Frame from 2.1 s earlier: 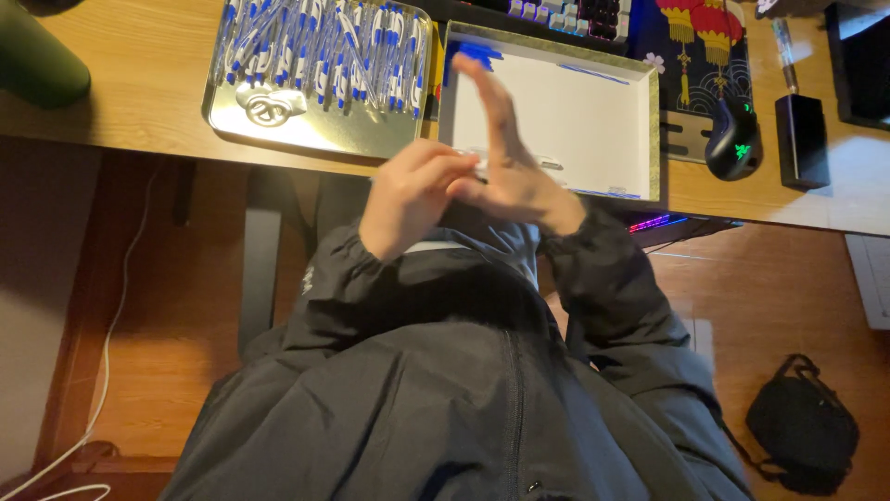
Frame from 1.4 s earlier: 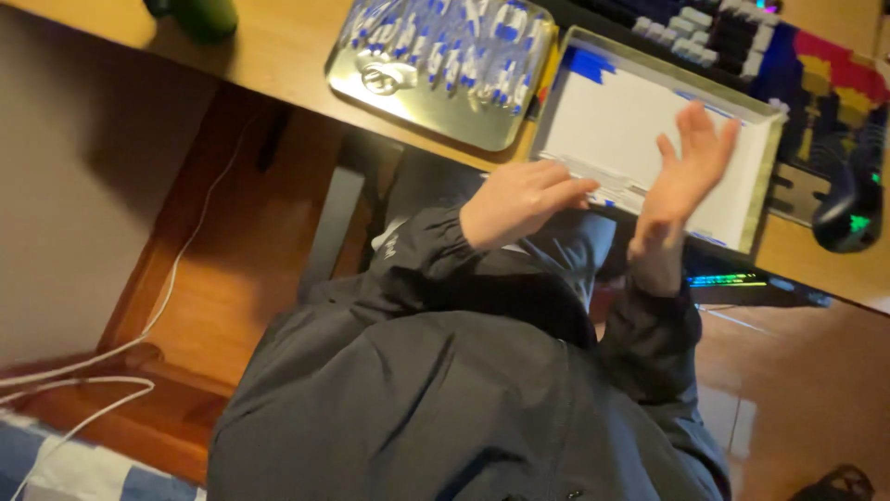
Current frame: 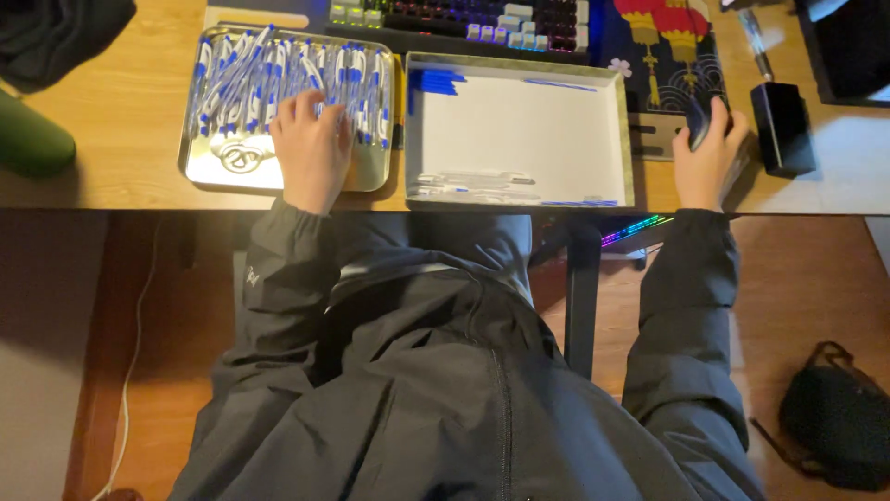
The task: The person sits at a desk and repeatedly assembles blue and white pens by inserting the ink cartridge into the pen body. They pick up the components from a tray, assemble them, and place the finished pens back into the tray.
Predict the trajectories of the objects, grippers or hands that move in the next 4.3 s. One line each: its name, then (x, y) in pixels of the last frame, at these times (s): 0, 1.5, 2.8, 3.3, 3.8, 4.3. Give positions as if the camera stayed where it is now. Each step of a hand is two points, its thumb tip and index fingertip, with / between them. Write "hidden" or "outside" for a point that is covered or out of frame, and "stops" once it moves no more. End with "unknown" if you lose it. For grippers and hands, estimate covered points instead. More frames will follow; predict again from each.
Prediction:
black computer mouse: (704, 125) (696, 118) hidden (686, 152) stops
left hand: (346, 118)/(340, 112) (236, 104)/(236, 116) (475, 207)/(479, 172) (457, 219)/(460, 194) (456, 216)/(456, 199) (453, 201)/(452, 186)
right hand: (687, 132)/(715, 102) (688, 123)/(709, 93) (620, 146)/(621, 151) (588, 224)/(599, 226) (594, 225)/(606, 225) (596, 162)/(611, 167)

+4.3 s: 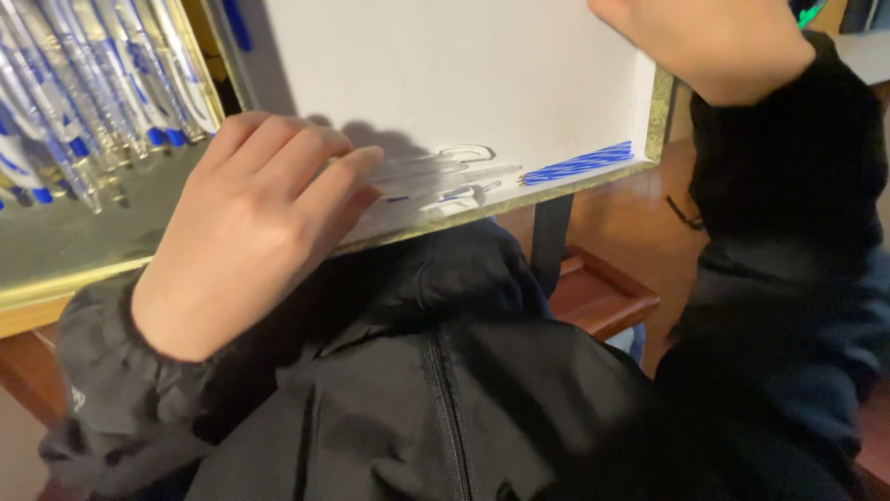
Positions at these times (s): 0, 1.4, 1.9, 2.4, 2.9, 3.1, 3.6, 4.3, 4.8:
clear and white pen barrel: hidden hidden hidden hidden outside outside (136, 7) outside outside
thin blue ink cartridge: hidden hidden (561, 149) (539, 75) outside outside outside outside outside
left hand: (372, 182)/(364, 159) (430, 211)/(447, 170) (421, 145)/(420, 145) (422, 68)/(427, 36) (302, 43)/outside (195, 54)/outside (193, 24)/outside outside outside
right hand: (626, 9)/(657, 28) (517, 200)/(508, 205) (599, 12)/outside (567, 98)/(575, 73) outside outside (541, 56)/outside outside unknown

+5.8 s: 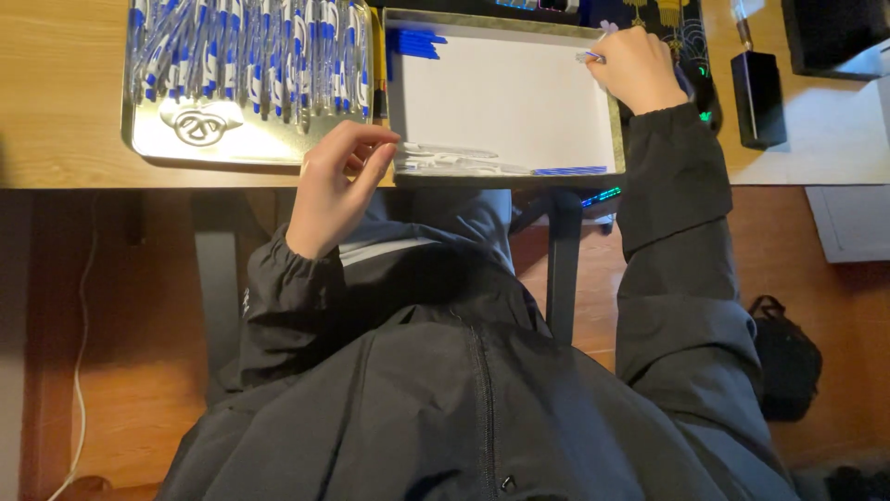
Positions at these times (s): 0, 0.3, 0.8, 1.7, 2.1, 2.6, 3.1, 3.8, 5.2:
clear and white pen barrel: (364, 153) (369, 159) (376, 169) (408, 188) (409, 184) (408, 181) (427, 194) (395, 175) (402, 187)
thin blue ink cartridge: (595, 57) (589, 56) (565, 82) (451, 173) (452, 166) (470, 155) (493, 142) (455, 140) hidden
left hand: (389, 148)/(397, 146) (396, 155)/(399, 149) (407, 168)/(402, 163) (433, 192)/(443, 188) (433, 188)/(442, 178) (435, 184)/(442, 173) (454, 198)/(458, 186) (428, 170)/(431, 157) (433, 187)/(437, 182)
right hand: (591, 58)/(602, 67) (588, 55)/(597, 63) (573, 101)/(573, 102) (437, 181)/(427, 171) (445, 179)/(438, 167) (449, 182)/(436, 160) (510, 105)/(476, 146) (473, 117)/(421, 131) (419, 91)/(420, 98)

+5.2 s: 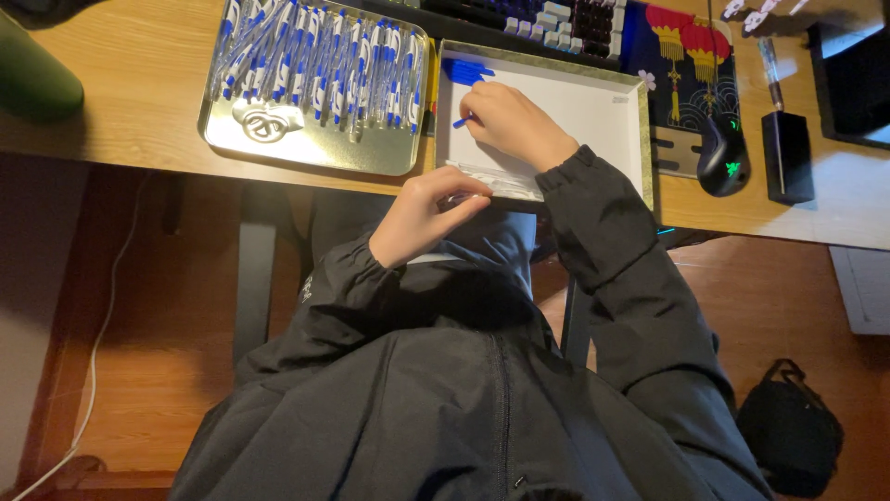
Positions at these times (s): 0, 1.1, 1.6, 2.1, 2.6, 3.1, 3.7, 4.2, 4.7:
clear and white pen barrel: (456, 199) (441, 183) (440, 185) (444, 187) (444, 187) (440, 186) (452, 192) (465, 176) (483, 188)
blue pen plunger: (464, 121) (486, 162) (483, 165) (487, 175) (490, 172) (482, 171) (478, 187) (498, 169) (515, 190)
left hand: (485, 202)/(488, 198) (472, 179)/(475, 167) (471, 177)/(474, 168) (474, 186)/(477, 176) (477, 187)/(480, 174) (474, 183)/(475, 170) (486, 197)/(485, 176) (456, 176)/(464, 171) (476, 191)/(481, 181)
right hand: (474, 118)/(473, 124) (489, 161)/(493, 142) (487, 166)/(482, 152) (491, 177)/(485, 163) (497, 176)/(498, 154) (491, 173)/(495, 156) (482, 196)/(482, 187) (510, 173)/(524, 113) (492, 224)/(520, 128)

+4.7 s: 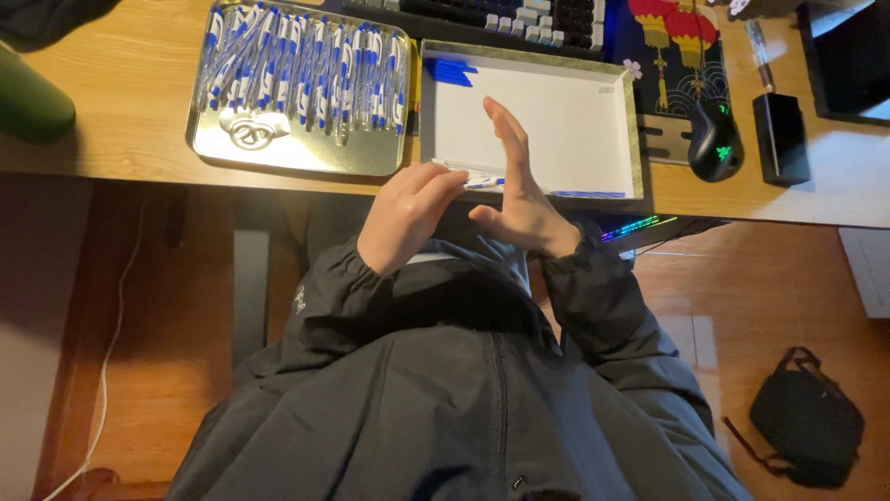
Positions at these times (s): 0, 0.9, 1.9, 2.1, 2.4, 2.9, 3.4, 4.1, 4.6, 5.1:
clear and white pen barrel: (466, 181) (451, 161) (430, 149) (429, 156) (430, 158) (429, 176) (426, 178) (296, 111) (241, 94) (273, 56)
blue pen plunger: (498, 181) (478, 150) (455, 129) (459, 138) (449, 143) (450, 166) hidden hidden hidden hidden
thin blue ink cartridge: hidden (608, 192) (582, 181) (575, 151) (554, 116) (526, 164) (530, 156) (577, 136) (581, 137) (575, 143)
left hand: (459, 184)/(463, 174) (448, 172)/(447, 163) (429, 164)/(430, 141) (437, 166)/(435, 149) (435, 163)/(446, 141) (450, 177)/(453, 159) (445, 177)/(456, 168) (311, 119)/(293, 75) (245, 90)/(218, 56) (291, 50)/(274, 34)
right hand: (473, 216)/(495, 117) (600, 183)/(607, 183) (594, 185)/(597, 190) (584, 164)/(585, 166) (569, 144)/(557, 131) (545, 161)/(524, 158) (538, 145)/(536, 131) (592, 118)/(586, 117) (597, 122)/(590, 118) (589, 126)/(581, 124)

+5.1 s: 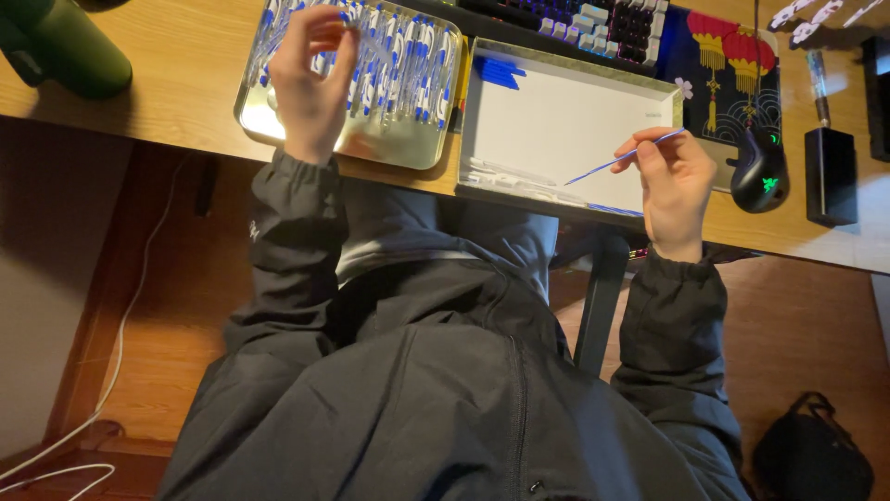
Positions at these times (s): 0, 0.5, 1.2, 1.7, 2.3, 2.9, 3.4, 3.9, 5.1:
thin blue ink cartridge: (624, 157) (646, 155) (620, 213) hidden hidden hidden hidden hidden hidden
clear and white pen barrel: hidden hidden (517, 175) (517, 175) (505, 170) (450, 112) (506, 201) stops
small metal spring: (665, 142) (665, 142) (665, 142) (665, 142) (663, 152) (629, 149) (553, 213) (560, 218) hidden
left hand: (356, 31)/(343, 14) (401, 12)/(405, 2) (508, 162)/(504, 159) (481, 149)/(472, 160) (483, 163)/(482, 161) (471, 120)/(475, 105) (514, 209)/(522, 196) (510, 210)/(518, 200) (502, 205)/(525, 188)
right hand: (641, 142)/(633, 139) (659, 135)/(650, 125) (612, 205)/(609, 206) (673, 149)/(666, 158) (648, 155)/(655, 155) (611, 155)/(618, 151) (538, 217)/(535, 207) (540, 210)/(539, 204) (544, 201)/(537, 198)

